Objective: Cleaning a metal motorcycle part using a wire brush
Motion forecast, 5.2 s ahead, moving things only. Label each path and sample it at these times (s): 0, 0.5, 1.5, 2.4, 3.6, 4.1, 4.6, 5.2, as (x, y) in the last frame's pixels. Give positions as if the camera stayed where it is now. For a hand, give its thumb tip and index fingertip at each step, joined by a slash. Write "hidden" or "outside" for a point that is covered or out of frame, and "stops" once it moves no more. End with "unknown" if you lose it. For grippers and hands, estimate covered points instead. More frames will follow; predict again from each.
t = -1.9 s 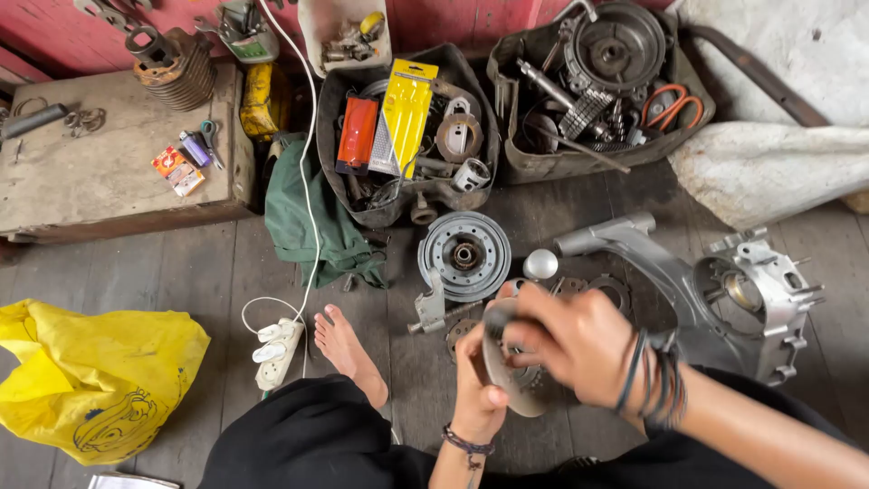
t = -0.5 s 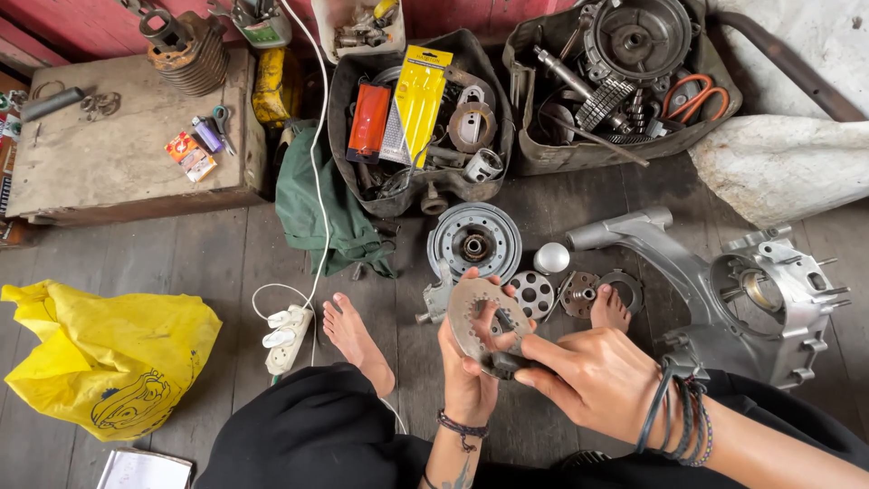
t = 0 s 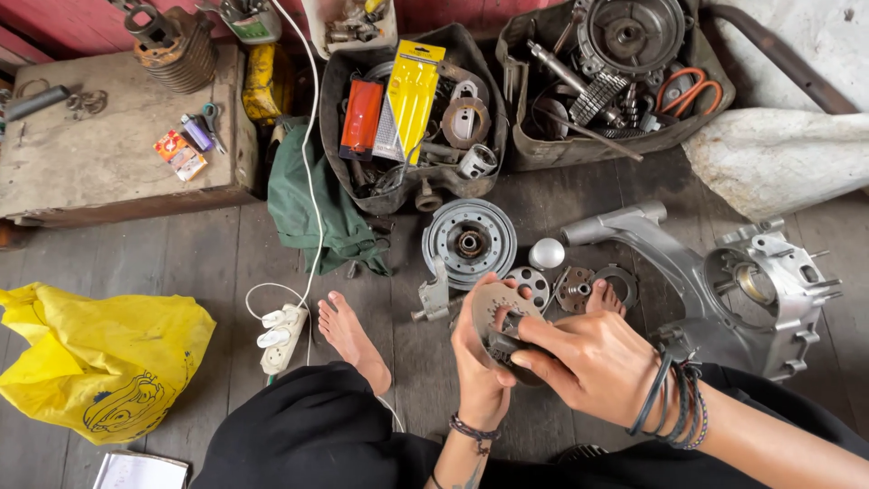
toothed metal clutch plate: (506, 329) (462, 344) (523, 352) (496, 360) (486, 375) (515, 339) (572, 396) (537, 349)
black-handled wire brush: (519, 352) (537, 370) (539, 373) (543, 319) (618, 325) (618, 387) (619, 319) (556, 342)
left hand: (503, 386)/(495, 275) (462, 414)/(428, 292) (540, 432)/(514, 295) (495, 433)/(467, 292) (425, 422)/(481, 303) (452, 364)/(506, 292) (507, 403)/(590, 320) (519, 388)/(542, 314)
right hand: (522, 354)/(527, 340) (534, 381)/(542, 369) (534, 380)/(528, 353) (536, 324)/(550, 314) (606, 349)/(585, 308) (572, 367)/(548, 352) (573, 341)/(586, 348) (548, 354)/(554, 343)

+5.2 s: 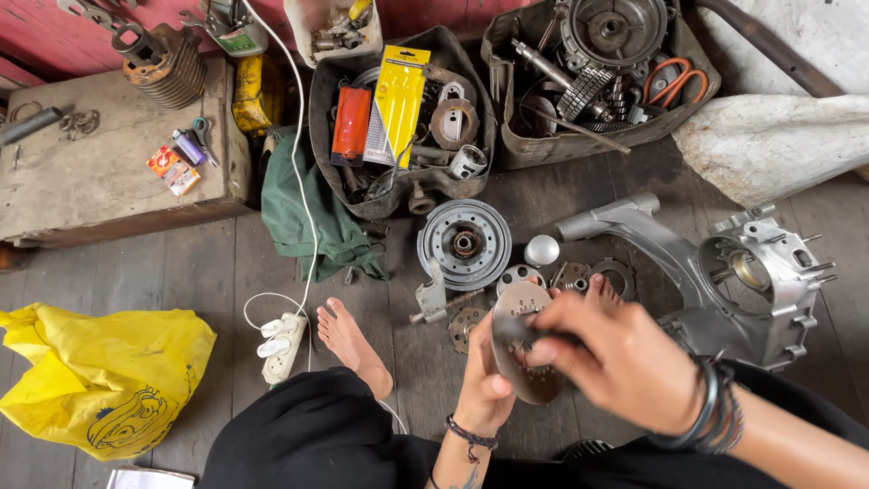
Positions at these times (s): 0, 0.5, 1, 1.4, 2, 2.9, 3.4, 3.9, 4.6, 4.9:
toothed metal clutch plate: (525, 344) (519, 339) (482, 310) (491, 328) (479, 325) (466, 335) (472, 337) (468, 338) (481, 333) (482, 338)
black-handled wire brush: (543, 336) (520, 332) (512, 354) (522, 357) (551, 318) (535, 359) (550, 341) (553, 338) (557, 341) (561, 346)
left hand: (508, 383)/(531, 308) (515, 380)/(523, 317) (470, 356)/(482, 273) (481, 380)/(481, 273) (463, 382)/(454, 263) (471, 404)/(435, 284) (479, 409)/(441, 286) (474, 395)/(439, 284) (476, 399)/(456, 275) (480, 406)/(453, 280)
right hand: (536, 348)/(542, 337) (520, 340)/(531, 333) (509, 363)/(509, 347) (518, 366)/(520, 354) (548, 327)/(555, 320) (522, 368)/(532, 355) (519, 343)/(531, 340) (524, 346)/(541, 344) (542, 350)/(541, 341) (537, 358)/(548, 345)

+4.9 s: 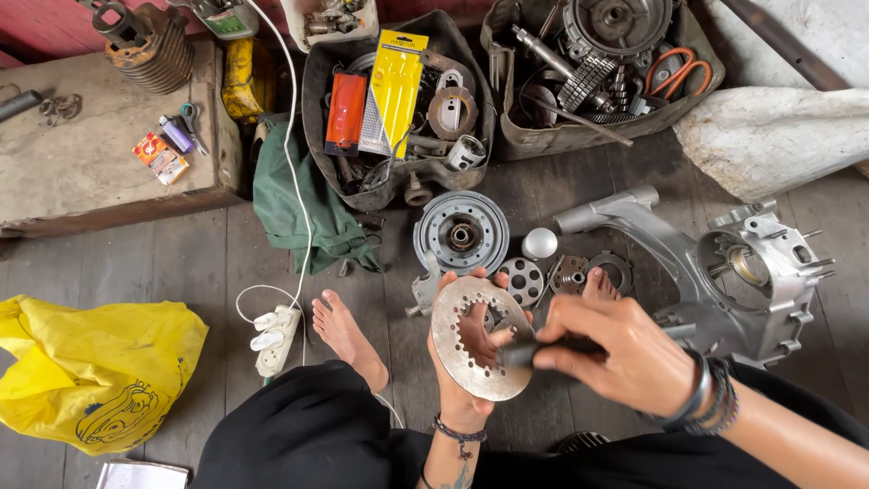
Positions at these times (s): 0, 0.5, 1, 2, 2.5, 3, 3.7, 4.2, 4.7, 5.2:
toothed metal clutch plate: (482, 338) (466, 337) (471, 343) (535, 354) (522, 360) (534, 356) (517, 359) (531, 366) (537, 372) (541, 365)
black-handled wire brush: (563, 346) (545, 363) (548, 387) (554, 317) (556, 368) (553, 307) (553, 340) (558, 320) (573, 303) (564, 312)
left hand: (480, 411)/(452, 278) (447, 332)/(433, 279) (458, 426)/(443, 283) (555, 424)/(520, 290) (532, 441)/(497, 288) (546, 418)/(536, 309) (514, 421)/(522, 324) (511, 402)/(552, 325) (526, 422)/(564, 371) (529, 412)/(560, 359)
right hand: (538, 359)/(550, 345) (531, 374)/(549, 362) (529, 398)/(549, 388) (531, 320)/(560, 329) (530, 377)/(549, 373) (530, 308)/(555, 313) (516, 350)/(536, 344) (541, 342)/(559, 319) (559, 343)/(566, 310) (556, 366)/(557, 334)

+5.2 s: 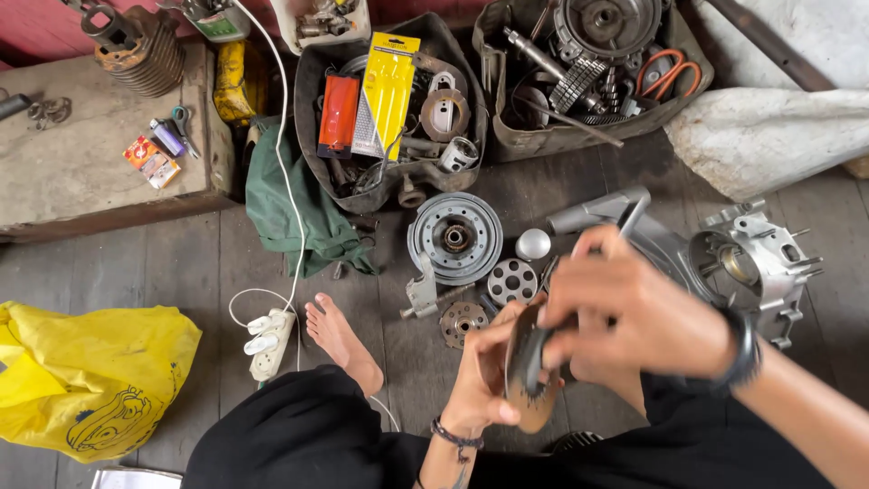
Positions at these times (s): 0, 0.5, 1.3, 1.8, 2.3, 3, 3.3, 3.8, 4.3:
toothed metal clutch plate: (532, 365) (533, 362) (506, 353) (486, 339) (510, 352) (487, 320) (462, 312) (466, 319) (472, 321)
black-handled wire brush: (554, 312) (554, 309) (538, 300) (505, 329) (520, 285) (507, 337) (509, 354) (515, 361) (527, 343)
left hand: (520, 411)/(551, 358) (518, 412)/(551, 363) (490, 386)/(513, 314) (479, 378)/(493, 316) (514, 393)/(524, 320) (480, 364)/(495, 286) (441, 352)/(449, 258) (461, 331)/(459, 263) (457, 357)/(459, 267)
right hand: (546, 366)/(548, 334) (542, 361)/(545, 328) (506, 310)/(538, 310) (490, 332)/(521, 339) (502, 285)/(539, 301) (496, 340)/(524, 348) (497, 361)/(527, 358) (501, 371)/(531, 366) (514, 346)/(540, 341)

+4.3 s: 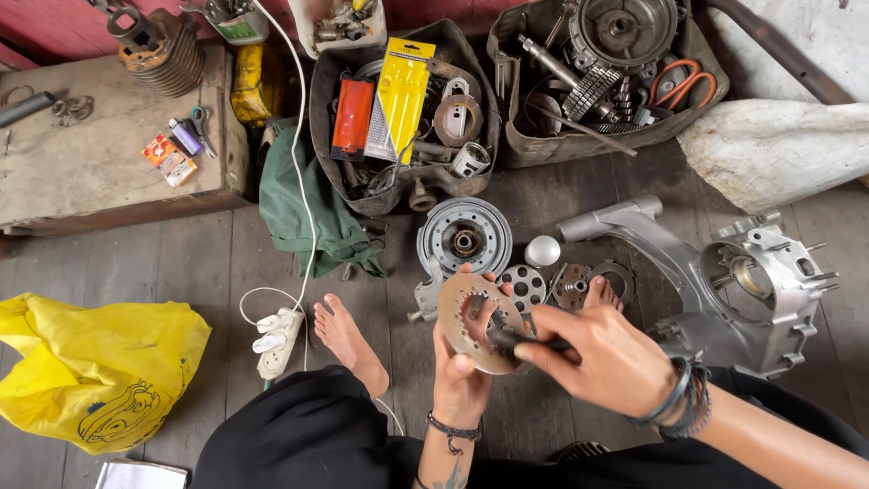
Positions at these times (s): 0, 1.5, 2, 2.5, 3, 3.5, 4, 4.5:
toothed metal clutch plate: (482, 323) (509, 350) (512, 356) (479, 345) (472, 339) (466, 338) (470, 336) (483, 329)
black-handled wire brush: (536, 346) (522, 346) (529, 325) (587, 262) (572, 293) (561, 291) (545, 336) (544, 343)
left hand: (468, 358)/(470, 270) (502, 407)/(506, 283) (491, 381)/(500, 286) (429, 387)/(482, 269) (424, 386)/(467, 270) (443, 392)/(454, 273) (489, 412)/(445, 279) (512, 402)/(459, 277)
right hand: (523, 349)/(549, 345) (505, 347)/(526, 349) (511, 328)/(532, 326) (572, 259)/(587, 271) (540, 313)/(565, 301) (523, 345)/(558, 299) (506, 367)/(538, 348) (510, 369)/(542, 356)

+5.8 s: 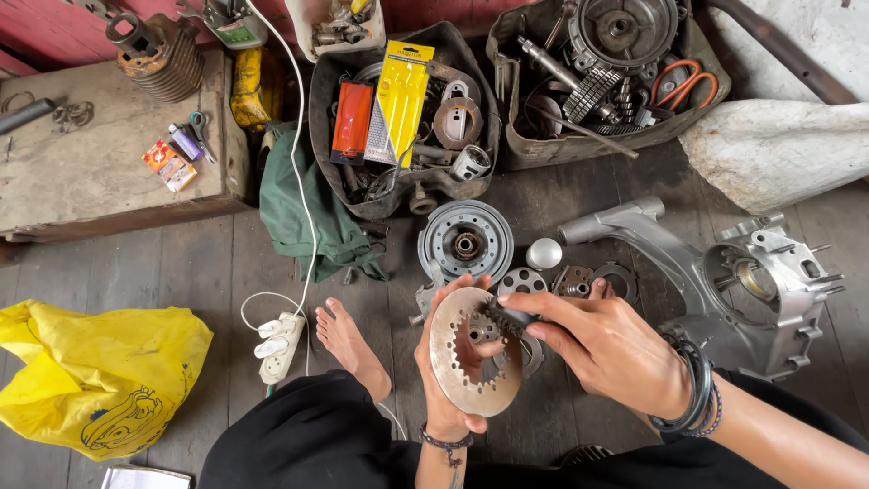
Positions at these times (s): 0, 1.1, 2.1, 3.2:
toothed metal clutch plate: (475, 350) (505, 366) (495, 362) (504, 367)
black-handled wire brush: (527, 322) (536, 315) (514, 343) (523, 318)
left hand: (472, 432)/(452, 288) (483, 428)/(499, 300) (482, 435)/(475, 292) (492, 433)/(490, 304)
right hand: (535, 327)/(509, 302) (552, 329)/(526, 305) (525, 349)/(503, 332) (530, 322)/(507, 302)

